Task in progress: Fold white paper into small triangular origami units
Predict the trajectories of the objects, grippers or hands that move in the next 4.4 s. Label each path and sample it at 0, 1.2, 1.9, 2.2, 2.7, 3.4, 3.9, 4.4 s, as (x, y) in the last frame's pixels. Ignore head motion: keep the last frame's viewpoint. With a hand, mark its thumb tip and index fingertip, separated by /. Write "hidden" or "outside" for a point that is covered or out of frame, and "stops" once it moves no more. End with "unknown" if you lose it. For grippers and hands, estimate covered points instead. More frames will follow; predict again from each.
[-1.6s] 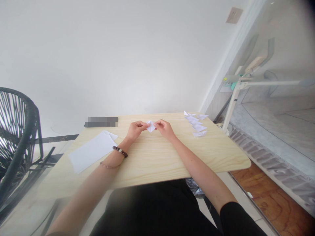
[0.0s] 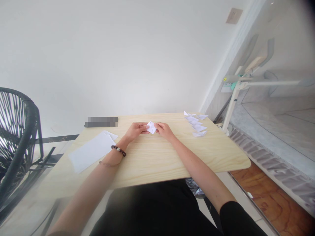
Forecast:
small folded white paper: (152, 128) (150, 132) (150, 134) (152, 132) (151, 131) (150, 132) (150, 134) (151, 130)
right hand: (155, 125)/(156, 131) (153, 129)/(155, 134) (153, 130)/(156, 135) (154, 128)/(156, 133) (153, 131)/(155, 133) (153, 132)/(155, 134) (152, 130)/(156, 136) (153, 127)/(156, 134)

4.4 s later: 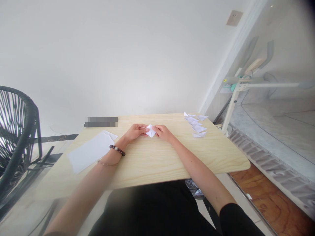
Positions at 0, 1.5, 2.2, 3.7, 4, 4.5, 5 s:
left hand: (149, 131)/(151, 128) (147, 130)/(149, 131) (148, 130)/(149, 132) (151, 134)/(152, 138) stops

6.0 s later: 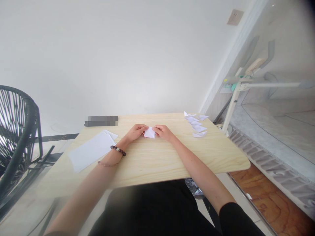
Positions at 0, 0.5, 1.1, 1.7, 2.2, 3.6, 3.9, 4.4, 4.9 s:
small folded white paper: (150, 132) (149, 132) (148, 131) (150, 126) (151, 124) (150, 126) stops
left hand: (149, 128)/(149, 132) (150, 129)/(151, 130) (149, 131)/(150, 132) (149, 128)/(152, 128) (149, 128)/(150, 127) (147, 128)/(149, 125) (147, 129)/(150, 126) stops
right hand: (153, 129)/(157, 134) (153, 131)/(156, 135) (153, 131)/(154, 137) (153, 129)/(155, 133) (154, 128)/(156, 132) (155, 128)/(154, 128) stops

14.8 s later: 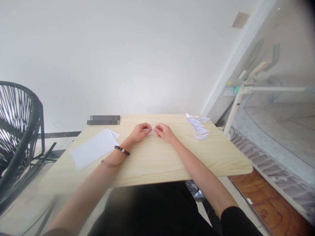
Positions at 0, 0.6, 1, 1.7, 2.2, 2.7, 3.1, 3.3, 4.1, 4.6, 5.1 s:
small folded white paper: (152, 131) (152, 131) (151, 128) (152, 128) (152, 125) (151, 125) (152, 124) (152, 125) (153, 128) stops
left hand: (152, 129)/(152, 130) (152, 130)/(152, 131) (152, 127)/(152, 127) (150, 126)/(153, 127) (146, 121)/(149, 126) (146, 122)/(150, 125) (148, 124)/(150, 123) (150, 127)/(150, 124) (153, 132)/(152, 130) stops

